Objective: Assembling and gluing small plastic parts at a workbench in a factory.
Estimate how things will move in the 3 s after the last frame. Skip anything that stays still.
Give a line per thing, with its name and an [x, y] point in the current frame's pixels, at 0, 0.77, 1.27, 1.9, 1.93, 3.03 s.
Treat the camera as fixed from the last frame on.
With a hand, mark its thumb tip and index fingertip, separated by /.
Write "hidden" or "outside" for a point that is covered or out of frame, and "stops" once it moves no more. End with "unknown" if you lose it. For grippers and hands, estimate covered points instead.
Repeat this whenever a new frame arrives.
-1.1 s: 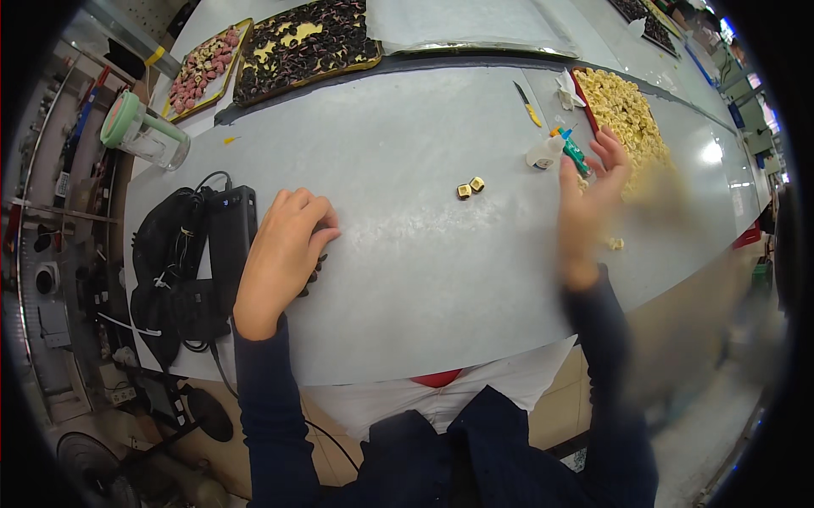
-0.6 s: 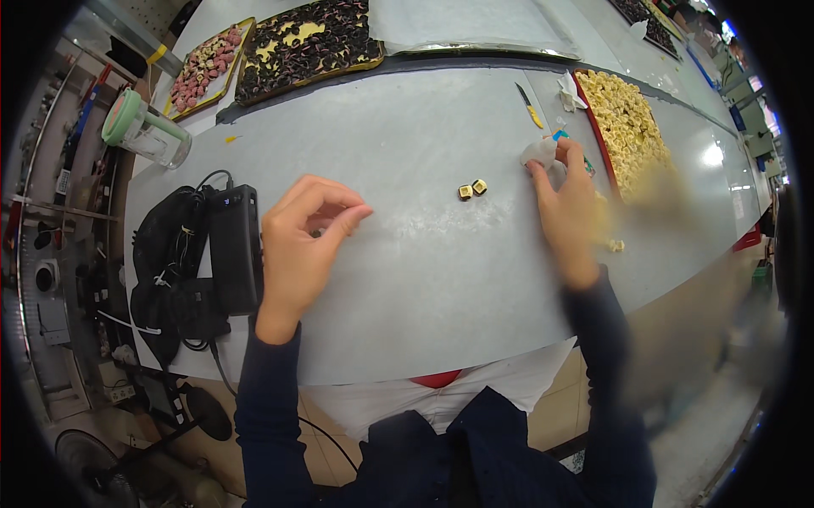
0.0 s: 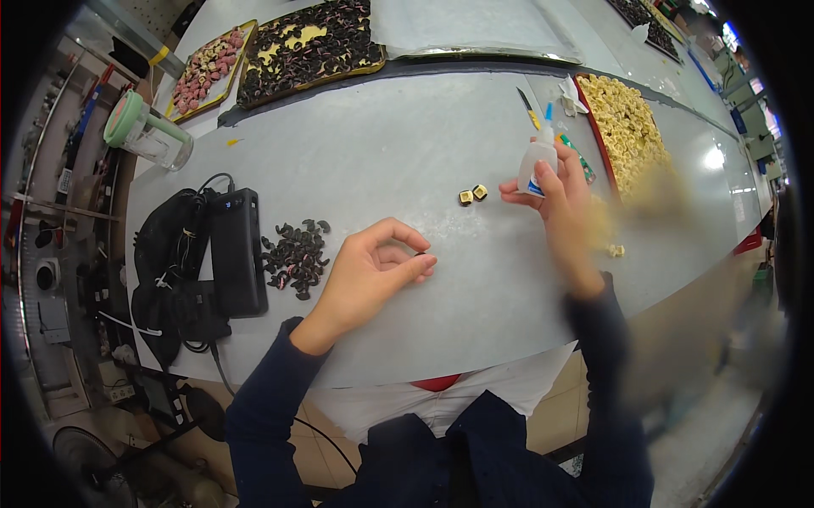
glue bottle with blue nozzle: [537, 168] [535, 183] [531, 200] hidden hidden [515, 224]
small black U-shaped plastic part: [421, 253] [430, 252] [440, 273] [448, 282] stops
left hand: [428, 263]/[422, 255] [432, 259]/[426, 249] [450, 294]/[445, 251] [455, 305]/[451, 265] stops
right hand: [539, 164]/[534, 145] [555, 179]/[533, 167] [559, 176]/[527, 175] unknown

